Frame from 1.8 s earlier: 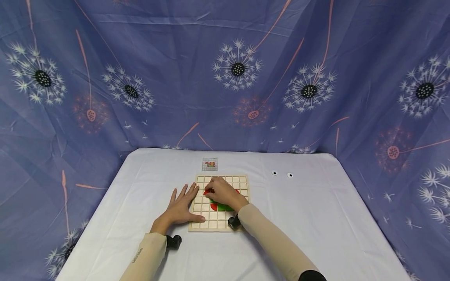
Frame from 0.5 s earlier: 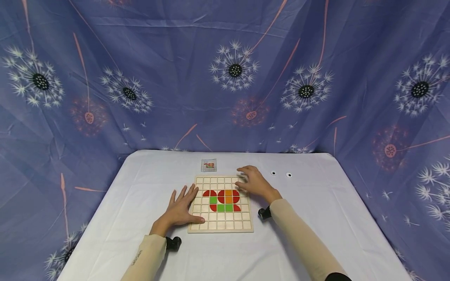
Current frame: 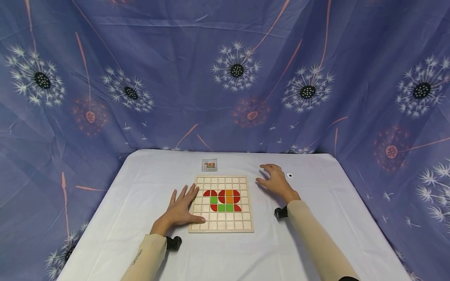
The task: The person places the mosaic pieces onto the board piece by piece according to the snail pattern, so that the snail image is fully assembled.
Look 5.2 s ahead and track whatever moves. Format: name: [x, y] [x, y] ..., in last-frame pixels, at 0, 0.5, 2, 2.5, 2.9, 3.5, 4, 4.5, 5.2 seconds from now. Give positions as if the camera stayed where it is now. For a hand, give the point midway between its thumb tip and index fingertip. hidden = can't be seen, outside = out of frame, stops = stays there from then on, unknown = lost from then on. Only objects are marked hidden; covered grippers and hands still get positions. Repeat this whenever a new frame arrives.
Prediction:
white eye tile with black pupil: [290, 175] hidden [275, 172] [261, 172] [253, 172] [242, 174] [236, 176] [232, 178] [223, 180]
right hand: [259, 174] [280, 171] [274, 173] [259, 172] [251, 172] [239, 175] [233, 177] [228, 179] [220, 182]

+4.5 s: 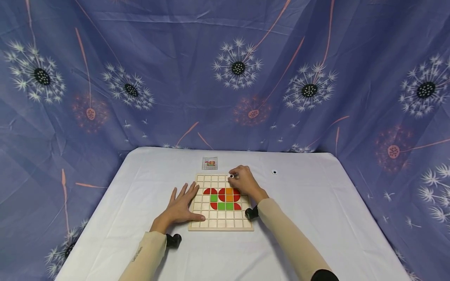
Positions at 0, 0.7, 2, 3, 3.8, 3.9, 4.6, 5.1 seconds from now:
white eye tile with black pupil: [232, 176] [224, 179] [216, 183] stops
right hand: [228, 177] [220, 180] [212, 184] [212, 184] [238, 173] [242, 172] [263, 169] [275, 170]

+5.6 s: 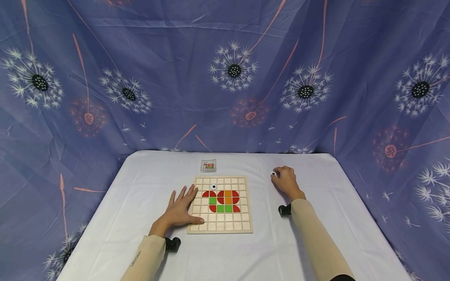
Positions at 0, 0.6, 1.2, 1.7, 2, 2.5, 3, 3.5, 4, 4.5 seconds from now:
white eye tile with black pupil: [274, 173] [271, 174] [266, 174] [255, 172] [249, 173] [235, 175] [224, 180] [217, 180] [211, 183] [207, 186]
right hand: [274, 174] [271, 175] [265, 175] [255, 173] [247, 174] [233, 177] [221, 181] [215, 181] [207, 184] [203, 188]

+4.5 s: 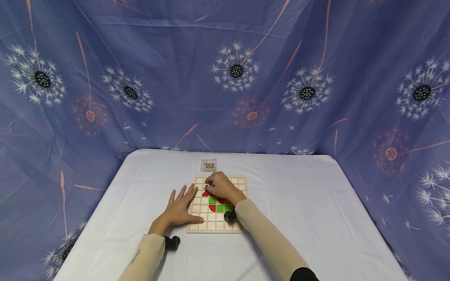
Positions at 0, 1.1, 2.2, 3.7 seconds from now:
left hand: [199, 205] [199, 204] [187, 192] unknown
right hand: [203, 187] [204, 185] [242, 177] [288, 182]

